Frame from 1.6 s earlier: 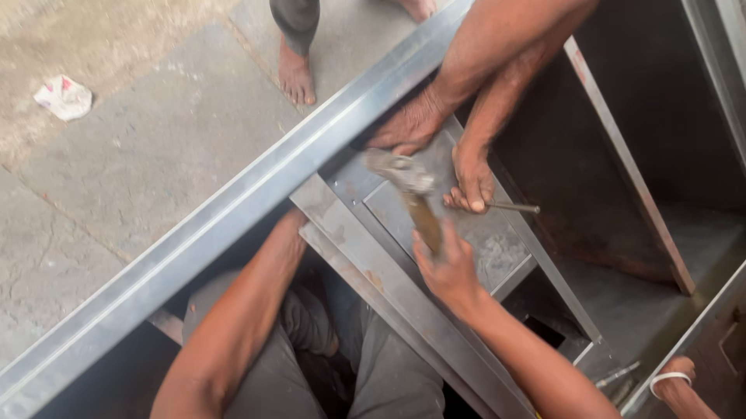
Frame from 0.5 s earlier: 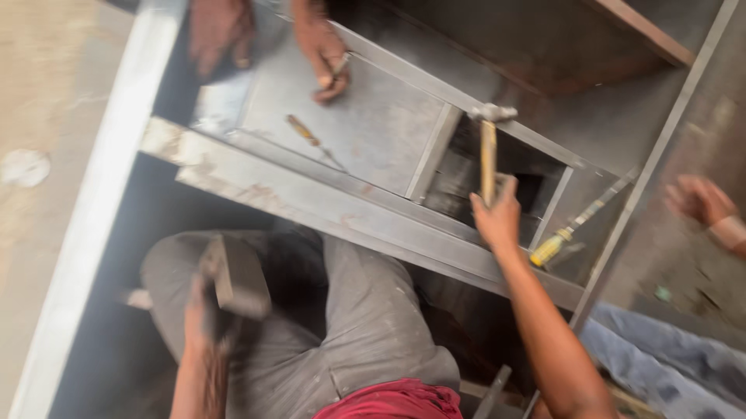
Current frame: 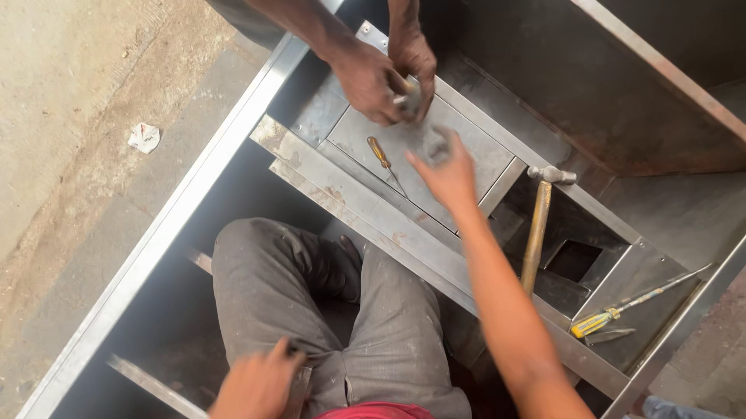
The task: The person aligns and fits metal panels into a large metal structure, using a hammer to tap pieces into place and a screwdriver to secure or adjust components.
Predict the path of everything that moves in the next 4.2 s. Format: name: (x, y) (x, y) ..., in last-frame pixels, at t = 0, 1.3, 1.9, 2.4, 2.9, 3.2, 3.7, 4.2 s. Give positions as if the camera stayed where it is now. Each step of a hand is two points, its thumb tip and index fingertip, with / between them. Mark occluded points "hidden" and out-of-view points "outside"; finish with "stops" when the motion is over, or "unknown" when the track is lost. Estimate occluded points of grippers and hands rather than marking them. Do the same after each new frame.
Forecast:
small amber-handled screwdriver: (386, 164) (353, 49) (352, 49) (360, 52) (360, 59) (358, 61) (361, 46) hidden
thin steel punch rod: (402, 87) (436, 108) (432, 109) (447, 105) (448, 110) (449, 112) (451, 117) (448, 111)
rectangular steel block: (297, 390) hidden hidden hidden hidden hidden hidden (278, 388)
hinged steel locker door: (420, 163) (420, 163) (420, 163) (420, 163) (555, 223) (531, 211) (407, 133) (538, 243)
left hand: (289, 375)/(300, 348) (340, 48)/(348, 23) (348, 52)/(353, 39) (348, 55)/(344, 39) (354, 66)/(347, 52) (350, 60)/(345, 49) (351, 64)/(349, 47) (347, 54)/(349, 37)
right hand: (408, 160)/(435, 129) (420, 98)/(405, 114) (417, 104)/(404, 114) (427, 98)/(415, 109) (561, 201)/(536, 192) (547, 189)/(521, 181) (434, 101)/(417, 108) (430, 95)/(413, 110)

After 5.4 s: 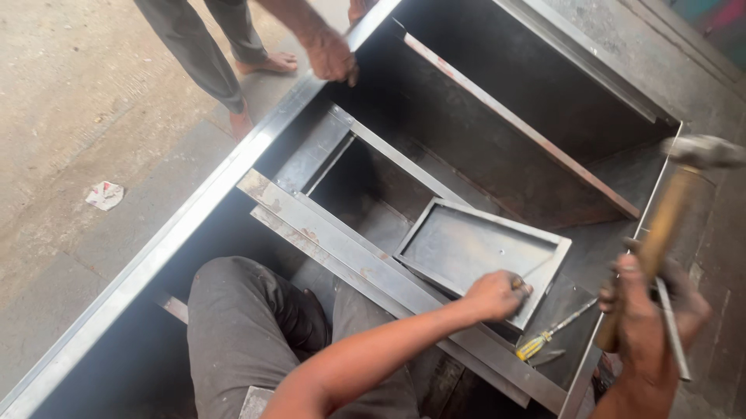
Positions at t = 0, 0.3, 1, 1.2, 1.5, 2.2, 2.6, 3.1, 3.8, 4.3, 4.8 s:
ball-peen hammer with wooden handle: (661, 221) (458, 151) (373, 127) outside stops
small amber-handled screwdriver: (522, 279) (471, 284) (169, 282) (118, 294) (178, 251) (322, 111) (347, 92) (351, 90) (345, 99) stops
thin steel punch rod: (670, 324) (491, 212) (403, 180) (471, 177) (420, 227) (421, 243) (421, 243) (421, 243) hidden hidden hidden
rectangular steel block: (256, 404) (256, 404) (256, 404) (256, 404) (256, 404) (326, 283) (364, 218) hidden hidden hidden hidden
left hand: (532, 289)/(521, 302) (475, 271)/(476, 278) (156, 282)/(158, 287) (101, 289)/(121, 293) (188, 260)/(179, 251) (332, 114)/(323, 113) (355, 97)/(351, 95) (361, 102)/(354, 96) (358, 115)/(348, 112) stops
right hand: (625, 255)/(632, 244) (440, 187)/(448, 170) (363, 146)/(378, 122) (423, 181)/(422, 190) (408, 232)/(416, 259) (269, 408)/(258, 400) (373, 196)/(372, 180) (364, 151)/(350, 144) (348, 135)/(339, 123) (353, 124)/(344, 111) (351, 127)/(342, 114)

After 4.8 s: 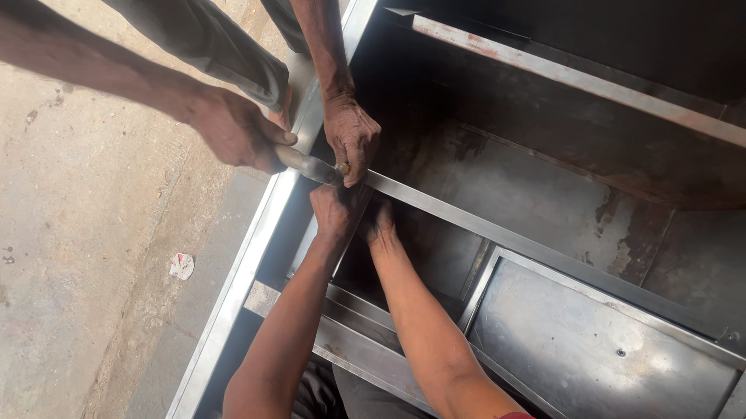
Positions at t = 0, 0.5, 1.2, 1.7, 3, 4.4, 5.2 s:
small amber-handled screwdriver: (345, 171) (353, 176) (350, 179) (345, 187) (322, 179) (275, 202) (275, 202)
rectangular steel block: hidden hidden hidden hidden (400, 238) hidden (382, 225)
left hand: (367, 181)/(351, 177) (369, 183)/(363, 175) (367, 186)/(358, 180) (364, 189)/(359, 180) (321, 211)/(322, 205) (311, 256)/(319, 262) (310, 340)/(312, 353)
right hand: (367, 179)/(351, 169) (377, 184)/(362, 178) (381, 191)/(365, 183) (378, 193)/(366, 184) (414, 211)/(405, 208) (458, 181)/(480, 188) (395, 219)/(408, 203)

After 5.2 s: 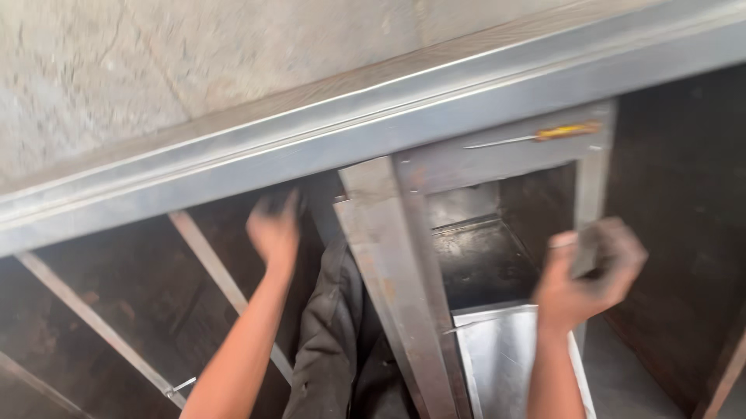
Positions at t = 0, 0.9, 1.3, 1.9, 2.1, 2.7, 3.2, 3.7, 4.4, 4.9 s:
left hand: (294, 199)/(284, 209) (525, 209)/(536, 180) (528, 209)/(529, 185) (528, 202)/(528, 183) (529, 203)/(529, 184) (518, 209)/(537, 192) (530, 217)/(549, 205) (527, 223)/(530, 214) (533, 215)/(534, 201) (393, 245)/(392, 213)
right hand: (569, 228)/(597, 226) (462, 202)/(455, 184) (471, 178)/(463, 161) (472, 174)/(463, 156) (474, 173)/(464, 155) (485, 169)/(474, 152) (489, 189)/(479, 173) (472, 204)/(461, 182) (479, 197)/(465, 176) (487, 190)/(470, 170)

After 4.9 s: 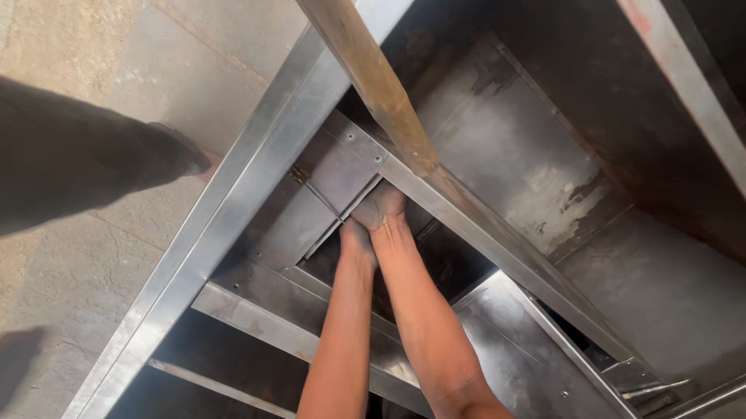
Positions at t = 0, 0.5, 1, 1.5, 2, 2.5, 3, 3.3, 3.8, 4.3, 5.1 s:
ball-peen hammer with wooden handle: (359, 61) (359, 61) (373, 121) (462, 198) (443, 201) (444, 178) (599, 242) (714, 230) (447, 167) (456, 171) (458, 165)
left hand: (293, 270)/(281, 242) (272, 248)/(306, 213) (321, 193)/(341, 160) (311, 160)/(316, 133) (358, 144)/(364, 119) (355, 147)/(361, 125) stops
right hand: (392, 154)/(363, 147) (400, 191)/(377, 175) (376, 183)/(395, 136) (452, 265)/(468, 228) (444, 250)/(445, 211) (450, 234)/(455, 199) (519, 264)/(523, 249) (458, 246)/(474, 202) (447, 228)/(438, 188) (460, 228)/(458, 193) (478, 193)/(483, 154)

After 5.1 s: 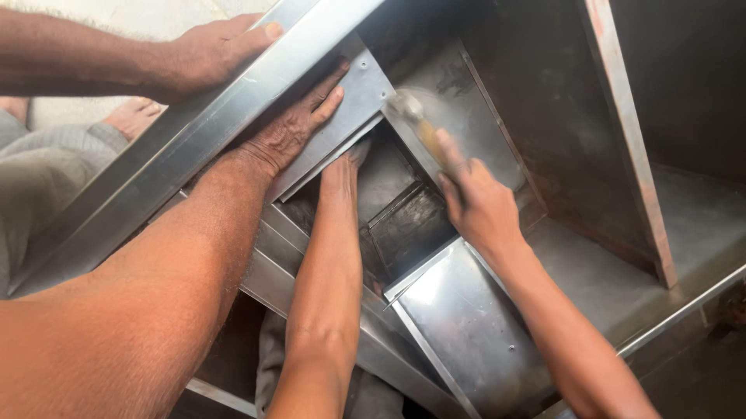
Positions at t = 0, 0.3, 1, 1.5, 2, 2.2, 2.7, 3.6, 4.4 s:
ball-peen hammer with wooden handle: (431, 142) (660, 214) (584, 147) (406, 125) (426, 138) (416, 105) (408, 107) (401, 107) (440, 113)
right hand: (453, 159)/(473, 121) (479, 165)/(489, 129) (455, 163)/(469, 138) (421, 164)/(427, 128) (426, 161)/(448, 113) (418, 159)/(426, 110) (414, 151)/(423, 104) (418, 157)/(419, 108) (421, 125)/(450, 81)

